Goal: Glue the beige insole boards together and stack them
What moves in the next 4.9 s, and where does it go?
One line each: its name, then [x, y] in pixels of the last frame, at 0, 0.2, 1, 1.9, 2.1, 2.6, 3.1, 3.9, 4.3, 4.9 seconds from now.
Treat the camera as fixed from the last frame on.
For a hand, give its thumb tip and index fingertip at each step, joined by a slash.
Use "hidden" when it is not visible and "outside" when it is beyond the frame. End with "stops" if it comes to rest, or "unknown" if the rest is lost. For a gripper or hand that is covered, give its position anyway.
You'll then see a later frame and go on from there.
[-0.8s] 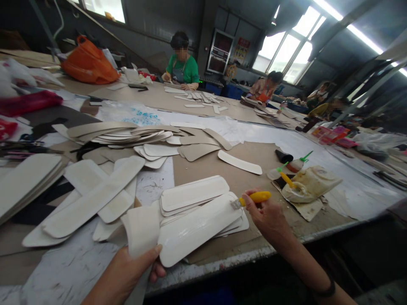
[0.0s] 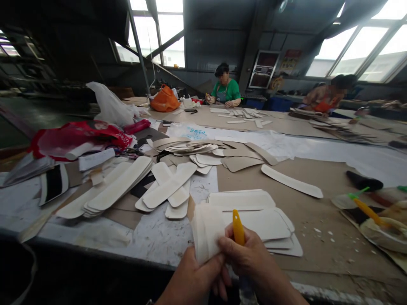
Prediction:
yellow-handled glue brush: [240, 246] [247, 255] [264, 221] [229, 214] [229, 216] [295, 227] [286, 224] [318, 255] [324, 266] [322, 270]
bundle of thin beige strips: [209, 244] [208, 255] [182, 238] [193, 220] [196, 218] [196, 224] [198, 222] [197, 225] [189, 230] [189, 229]
beige insole board: [251, 225] [251, 225] [251, 225] [251, 225] [251, 225] [251, 225] [251, 225] [249, 231] [254, 240] [251, 245]
thin beige strip: [216, 241] [221, 250] [272, 247] [246, 229] [247, 231] [243, 230] [242, 234] [246, 236] [253, 242] [249, 246]
left hand: [230, 248]/[230, 283] [233, 257]/[236, 263] [204, 235]/[199, 236] [211, 225]/[207, 237] [213, 224]/[207, 237] [213, 229]/[208, 239] [216, 231]/[207, 243] [215, 233]/[206, 243] [210, 235]/[205, 240] [208, 235]/[204, 238]
right hand: [218, 234]/[226, 242] [223, 241]/[229, 254] [243, 224]/[254, 235] [226, 224]/[234, 225] [226, 225]/[232, 228] [281, 229]/[292, 239] [278, 229]/[283, 235] [291, 226]/[299, 242] [291, 238]/[307, 258] [296, 238]/[303, 260]

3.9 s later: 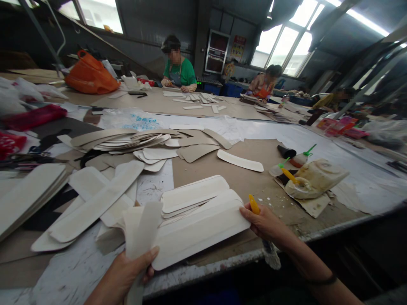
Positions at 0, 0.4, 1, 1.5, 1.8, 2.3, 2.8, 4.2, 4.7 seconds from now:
yellow-handled glue brush: [261, 225] [265, 236] [263, 241] [239, 171] [260, 183] [196, 227] [209, 227] [247, 198] [215, 241]
bundle of thin beige strips: [140, 241] [125, 255] [123, 256] [141, 191] [138, 231] [141, 240] [143, 236] [145, 228] [143, 230]
beige insole board: [201, 229] [205, 238] [202, 244] [201, 189] [197, 190] stops
thin beige strip: [201, 231] [206, 238] [202, 244] [201, 189] [197, 190] stops
left hand: [164, 243]/[156, 257] [152, 253]/[151, 256] [150, 254]/[151, 255] [161, 193]/[157, 203] [159, 228]/[160, 237] [166, 244]/[160, 254] [164, 250]/[157, 259] [166, 238]/[157, 251] [166, 239]/[154, 259]
right hand: [241, 206]/[248, 218] [240, 219]/[253, 232] [244, 220]/[250, 236] [231, 172]/[239, 179] [248, 173]/[247, 183] [190, 220]/[195, 223] [202, 220]/[205, 224] [240, 194]/[240, 199] [210, 235]/[206, 239]

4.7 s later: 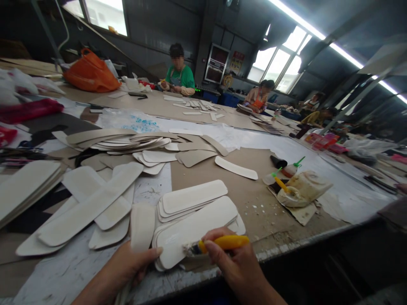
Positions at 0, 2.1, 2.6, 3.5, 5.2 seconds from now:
yellow-handled glue brush: [215, 245] [225, 259] [189, 222] [180, 225] [223, 200]
bundle of thin beige strips: [142, 235] [143, 292] [132, 257] [183, 283] hidden
thin beige strip: hidden [199, 259] [203, 237] [202, 232] [195, 234]
left hand: [165, 243]/[152, 264] [153, 283]/[165, 295] [160, 249]/[154, 259] [154, 276]/[171, 252] unknown
right hand: [211, 239]/[206, 243] [208, 235]/[206, 233] [184, 240]/[195, 235] [183, 239]/[187, 236] [222, 210]/[224, 206]

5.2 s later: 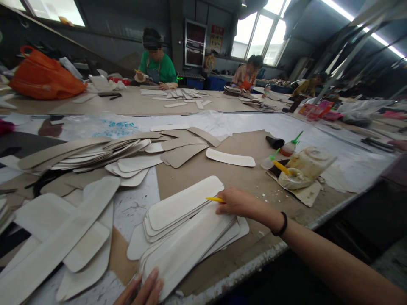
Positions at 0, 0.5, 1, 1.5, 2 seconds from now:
yellow-handled glue brush: [218, 200] [237, 187] [244, 191] [262, 212] [265, 241]
beige insole board: [189, 246] [189, 246] [191, 242] [203, 232] [194, 261]
thin beige strip: [191, 247] [192, 243] [191, 244] [204, 232] [194, 263]
right hand: [218, 212]/[220, 206] [232, 192]/[234, 194] [229, 195]/[237, 201] [239, 202]/[247, 209] [238, 217]/[249, 229]

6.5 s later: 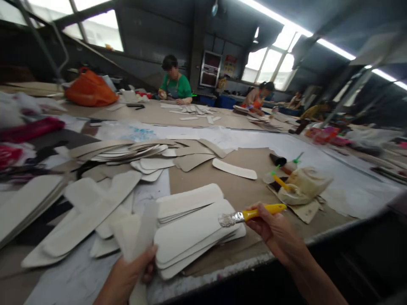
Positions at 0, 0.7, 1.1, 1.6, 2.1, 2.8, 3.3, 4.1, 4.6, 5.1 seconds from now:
yellow-handled glue brush: [251, 214] [194, 226] [185, 229] [230, 206] [235, 203] [205, 222] [237, 205] [193, 263] [216, 260] [187, 219]
bundle of thin beige strips: [138, 241] [133, 244] [136, 242] [135, 244] [136, 244] [135, 245] [137, 243] [135, 267] [145, 281] [154, 293]
thin beige strip: hidden hidden hidden hidden hidden hidden hidden [145, 263] [201, 273] [209, 235]
left hand: [158, 243]/[154, 259] [154, 248]/[154, 254] [154, 247]/[156, 254] [155, 246]/[152, 262] [156, 246]/[154, 260] [156, 247]/[154, 259] [157, 248]/[154, 261] [158, 263]/[163, 276] unknown
right hand: [258, 204]/[254, 208] [189, 219]/[192, 222] [181, 220]/[187, 223] [225, 200]/[229, 203] [228, 200]/[230, 203] [200, 217]/[203, 220] [233, 201]/[234, 203] [168, 248]/[177, 251] [197, 239]/[206, 248] [182, 236]/[195, 233]

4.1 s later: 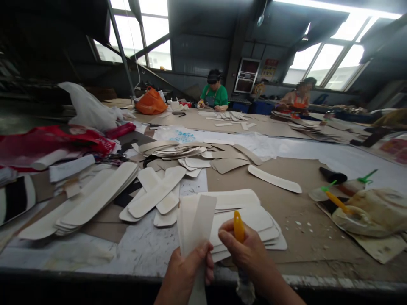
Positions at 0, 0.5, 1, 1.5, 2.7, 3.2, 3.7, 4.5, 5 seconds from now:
yellow-handled glue brush: [241, 250] [262, 255] [229, 214] [221, 215] [270, 208] [268, 210] [272, 204] [293, 226] [305, 251]
bundle of thin beige strips: [194, 237] [199, 252] [203, 266] [208, 279] hidden hidden hidden [173, 237] [170, 247]
beige insole board: [240, 223] [240, 223] [240, 223] [240, 223] [240, 223] [240, 223] [234, 225] [234, 228] [239, 244]
thin beige strip: [201, 237] [246, 262] [251, 234] [246, 229] [231, 231] [229, 232] [232, 230] [233, 230] [238, 244]
right hand: [220, 230]/[224, 237] [243, 231]/[249, 243] [224, 228]/[237, 228] [221, 229]/[228, 226] [264, 214]/[266, 216] [266, 214]/[268, 214] [265, 209]/[267, 212] [270, 210]/[275, 223] [281, 235]/[287, 248]

